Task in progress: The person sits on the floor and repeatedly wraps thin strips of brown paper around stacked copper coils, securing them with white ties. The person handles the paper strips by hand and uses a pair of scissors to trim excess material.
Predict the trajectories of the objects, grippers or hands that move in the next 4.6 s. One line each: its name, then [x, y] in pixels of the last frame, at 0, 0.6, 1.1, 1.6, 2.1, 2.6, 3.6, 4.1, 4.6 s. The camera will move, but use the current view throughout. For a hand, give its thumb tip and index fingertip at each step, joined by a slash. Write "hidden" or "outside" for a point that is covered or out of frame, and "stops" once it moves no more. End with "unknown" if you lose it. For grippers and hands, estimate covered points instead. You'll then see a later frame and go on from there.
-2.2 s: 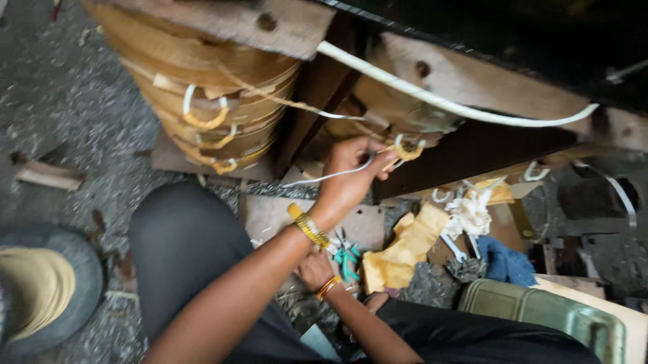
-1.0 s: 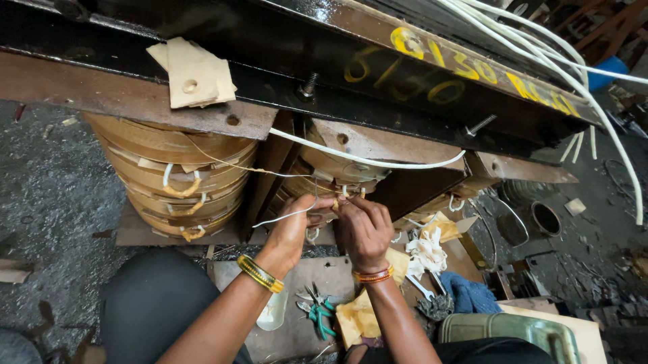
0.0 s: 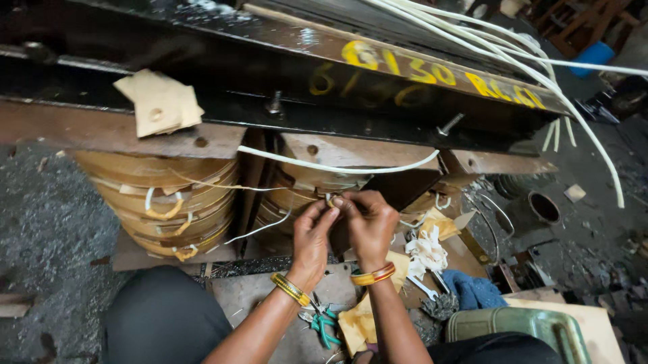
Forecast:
large crumpled brown paper sheet: [360, 318] [360, 318] [360, 318] [360, 318] [360, 318] [370, 313] [457, 339] [474, 348] [478, 341]
thin twisted brown paper strip: [333, 202] [333, 206] [329, 208] [326, 213] [333, 217] [342, 214] stops
left hand: [336, 211]/[337, 202] [323, 210]/[321, 208] [324, 217]/[320, 204] [315, 220]/[314, 215] [274, 231]/[292, 240] [303, 289]/[308, 294] [425, 320]/[419, 319] [433, 320]/[423, 321] [425, 303]/[411, 321]
right hand: [341, 199]/[346, 194] [343, 242]/[337, 229] [335, 238]/[336, 216] [327, 228]/[329, 207] [323, 219]/[328, 210] [381, 333]/[367, 307] [523, 343]/[518, 341] outside outside

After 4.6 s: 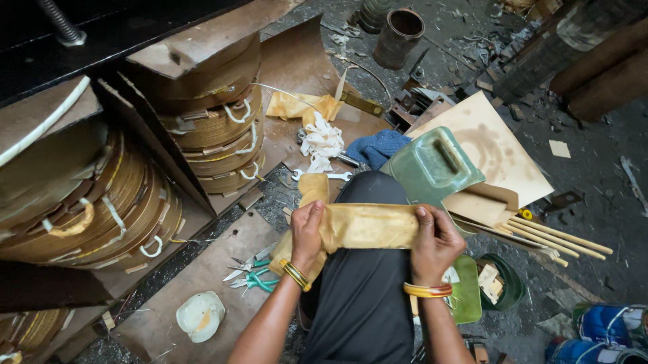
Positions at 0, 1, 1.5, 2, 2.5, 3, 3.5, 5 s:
large crumpled brown paper sheet: [339, 227] [255, 235] stops
folded brown paper strip: hidden [377, 213] [366, 236] [354, 235] [352, 236] [354, 245] [353, 242] [164, 313]
left hand: [320, 199]/[320, 221] [334, 201]/[339, 183] [313, 223]/[330, 211] [295, 235]/[319, 228] [313, 240]/[310, 209] [305, 246]/[315, 233] [301, 245]/[316, 243] [155, 344]/[157, 320]
right hand: [422, 209]/[419, 208] [434, 210]/[428, 207] [423, 226]/[419, 221] [415, 234]/[402, 231] [400, 235]/[409, 200] [406, 238]/[404, 239] [412, 245]/[405, 247] [252, 294]/[242, 266]

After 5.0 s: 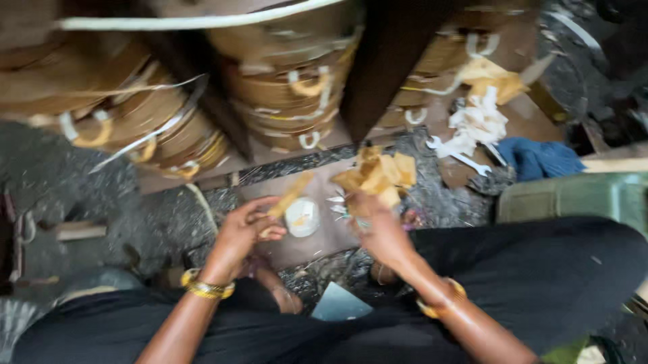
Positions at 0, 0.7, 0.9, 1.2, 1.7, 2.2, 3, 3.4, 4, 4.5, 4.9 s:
folded brown paper strip: [287, 198] [276, 194] [286, 197] [298, 209] [305, 213] [351, 140] [334, 122] [332, 120] [346, 127] [324, 127] [321, 94]
left hand: [273, 217]/[278, 200] [271, 198]/[278, 190] [277, 184]/[281, 179] [296, 175]/[296, 164] [309, 180]/[317, 167] [294, 130]/[294, 116] [322, 127]/[318, 118] [321, 130]/[322, 117] [329, 124]/[332, 106] [320, 128]/[325, 107] [327, 107]/[325, 108]
right hand: [354, 225]/[357, 197] [308, 248]/[313, 232] [314, 238]/[318, 230] [344, 196]/[341, 177] [348, 182]/[335, 161] [351, 114]/[348, 114] [336, 124]/[335, 119] [335, 123]/[334, 122] [357, 146]/[360, 149] [321, 141]/[330, 142] [339, 108]/[346, 98]

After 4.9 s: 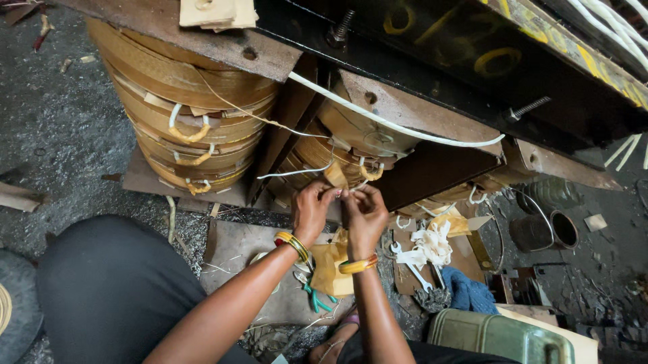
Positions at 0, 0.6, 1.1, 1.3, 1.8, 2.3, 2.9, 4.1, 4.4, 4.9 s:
folded brown paper strip: [336, 177] [351, 171] [350, 191] [349, 197] [349, 202] [356, 176] [355, 189] [351, 190] [359, 198] [362, 196]
left hand: [337, 189]/[334, 188] [340, 192]/[345, 181] [338, 189]/[344, 183] [336, 190]/[345, 182] [334, 195]/[343, 185] [341, 188]/[342, 188] [347, 191]/[350, 183] [343, 189]/[344, 188] stops
right hand: [346, 194]/[355, 189] [351, 194]/[351, 184] [349, 203]/[355, 196] [351, 209]/[360, 198] [352, 214]/[362, 222] [356, 197]/[363, 187] [358, 190]/[357, 178] [350, 204]/[359, 194] [363, 206]/[377, 214] [386, 186]/[365, 196]

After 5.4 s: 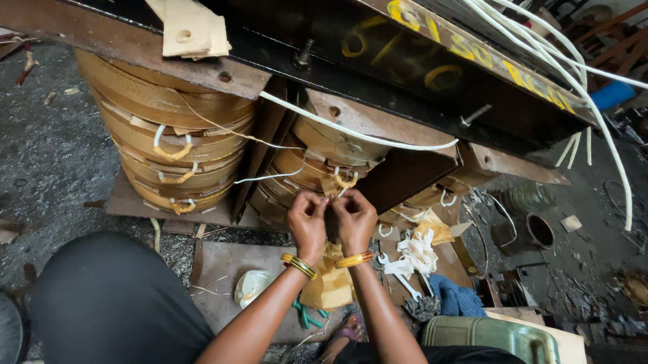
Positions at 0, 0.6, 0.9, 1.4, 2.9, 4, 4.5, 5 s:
folded brown paper strip: [331, 188] [340, 205] [335, 202] [338, 206] [341, 201] [334, 192] [341, 197] [344, 201]
left hand: [325, 197]/[321, 199] [331, 200]/[333, 194] [329, 203]/[332, 196] [327, 210]/[331, 201] [333, 197]/[336, 197] [329, 196]/[326, 198] [337, 205]/[335, 194] [334, 200]/[333, 193]
right hand: [336, 200]/[338, 197] [340, 214]/[343, 195] [333, 208]/[340, 199] [338, 211]/[351, 216] [342, 210]/[350, 200] [336, 196]/[340, 196] [343, 193]/[343, 190] [351, 203]/[354, 208]

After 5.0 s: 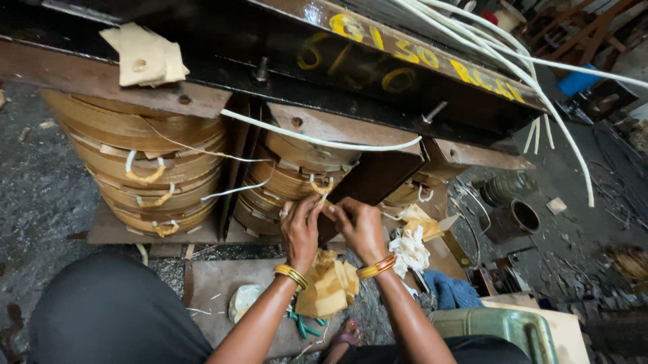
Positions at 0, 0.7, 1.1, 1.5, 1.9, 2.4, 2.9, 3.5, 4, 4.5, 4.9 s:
folded brown paper strip: [327, 207] [313, 205] [310, 206] [308, 205] [320, 203] [321, 204] [313, 206] hidden hidden hidden [311, 205]
left hand: [317, 207]/[315, 201] [316, 202]/[314, 209] [310, 204]/[300, 207] [310, 207]/[309, 202] [310, 205]/[315, 201] [311, 203]/[312, 199] [309, 202]/[317, 197] [300, 221]/[300, 201] [300, 225]/[300, 205] [306, 213]/[310, 209] [308, 200]/[312, 201]
right hand: [334, 208]/[337, 213] [246, 332]/[248, 318] [241, 336]/[240, 323] [251, 329]/[248, 311] [316, 273]/[321, 258] [315, 242]/[315, 226] [331, 225]/[321, 212] [321, 222]/[311, 214] [323, 223]/[311, 215] [329, 227]/[318, 214] [335, 232]/[325, 218]

